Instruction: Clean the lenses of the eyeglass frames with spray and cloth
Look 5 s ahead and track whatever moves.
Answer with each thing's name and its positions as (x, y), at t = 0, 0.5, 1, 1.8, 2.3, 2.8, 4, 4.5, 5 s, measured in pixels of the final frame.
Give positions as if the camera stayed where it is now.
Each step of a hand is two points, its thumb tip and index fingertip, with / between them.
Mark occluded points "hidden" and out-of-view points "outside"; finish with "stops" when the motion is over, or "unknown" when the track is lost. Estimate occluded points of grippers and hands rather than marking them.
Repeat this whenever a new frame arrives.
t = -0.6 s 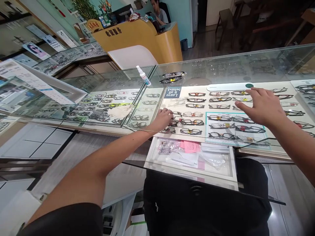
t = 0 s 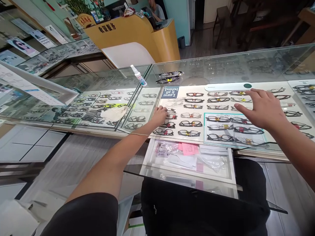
bunch of dark eyeglasses with yellow and white tags: (169, 77) (169, 77) (169, 77) (169, 77) (169, 77) (169, 77) (165, 109) (185, 149) (170, 104)
left hand: (167, 117)/(169, 117) (167, 117)/(168, 118) (169, 115)/(170, 111) (171, 116)/(171, 111) (172, 121)/(174, 113) (165, 77)/(166, 79) (160, 116)/(158, 115) (179, 150)/(180, 150) (167, 106)/(170, 106)

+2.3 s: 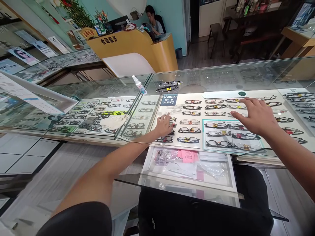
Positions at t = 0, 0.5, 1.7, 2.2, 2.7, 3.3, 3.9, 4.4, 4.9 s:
bunch of dark eyeglasses with yellow and white tags: (168, 86) (168, 86) (167, 117) (187, 155) (170, 111) stops
left hand: (172, 128)/(174, 120) (166, 87)/(166, 88) (161, 124)/(159, 123) (180, 157)/(180, 158) (167, 113)/(169, 113) (169, 113)/(170, 113) (172, 113)/(170, 112) (175, 109)/(173, 106) (174, 107)/(173, 104)

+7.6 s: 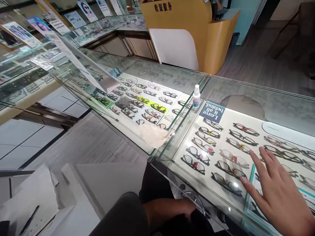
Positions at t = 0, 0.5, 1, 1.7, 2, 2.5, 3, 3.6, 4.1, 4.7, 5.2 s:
cream cleaning cloth: (154, 136) (154, 136) (154, 136) (153, 141) (144, 126) (102, 102) (96, 103) stops
white drawer with pink slips: hidden hidden (136, 137) (136, 137) (136, 137) (136, 137) (138, 140) (138, 143) (106, 169) stops
hinged glass display case door: (116, 128) (116, 128) (116, 128) (116, 128) (116, 128) (116, 128) (116, 128) (116, 128) (88, 152) (88, 166) (88, 166)
right hand: (243, 180)/(251, 151) (243, 180)/(251, 152) (244, 178)/(252, 154) (255, 176)/(263, 163) stops

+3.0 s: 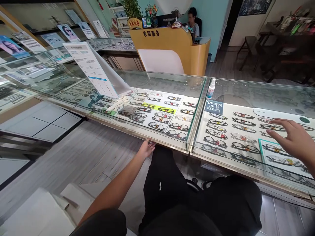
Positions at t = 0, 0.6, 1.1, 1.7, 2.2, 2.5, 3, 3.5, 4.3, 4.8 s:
white drawer with pink slips: (154, 140) (154, 142) (150, 153) stops
hinged glass display case door: (134, 128) (134, 128) (127, 142) (128, 157) stops
bunch of black eyeglasses with red-orange tags: (178, 130) (178, 130) (178, 130) (178, 130) (178, 130) (180, 131) (180, 131) (175, 142) (174, 169) (180, 121)
left hand: (149, 137)/(150, 138) (151, 142)/(153, 144) (139, 147)/(136, 147) (153, 152)/(147, 151) (176, 136)/(176, 134) (178, 136)/(176, 135) (179, 136)/(176, 134) (174, 149)/(170, 146) (163, 173)/(161, 173) (173, 127)/(172, 127)

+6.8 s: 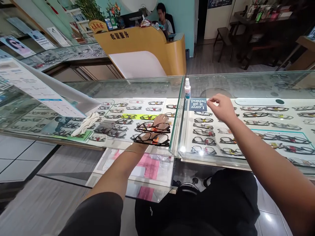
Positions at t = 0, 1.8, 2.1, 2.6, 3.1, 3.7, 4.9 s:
bunch of black and clear eyeglasses with yellow tags: hidden (155, 149) (158, 162) (153, 160) (165, 109) (166, 112) (161, 113)

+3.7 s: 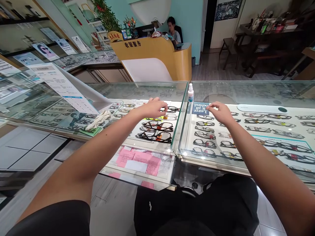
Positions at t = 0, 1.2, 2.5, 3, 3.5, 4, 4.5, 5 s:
bunch of dark eyeglasses with orange tag: hidden hidden hidden (161, 153) (155, 132) (170, 102) (168, 105) (168, 105)

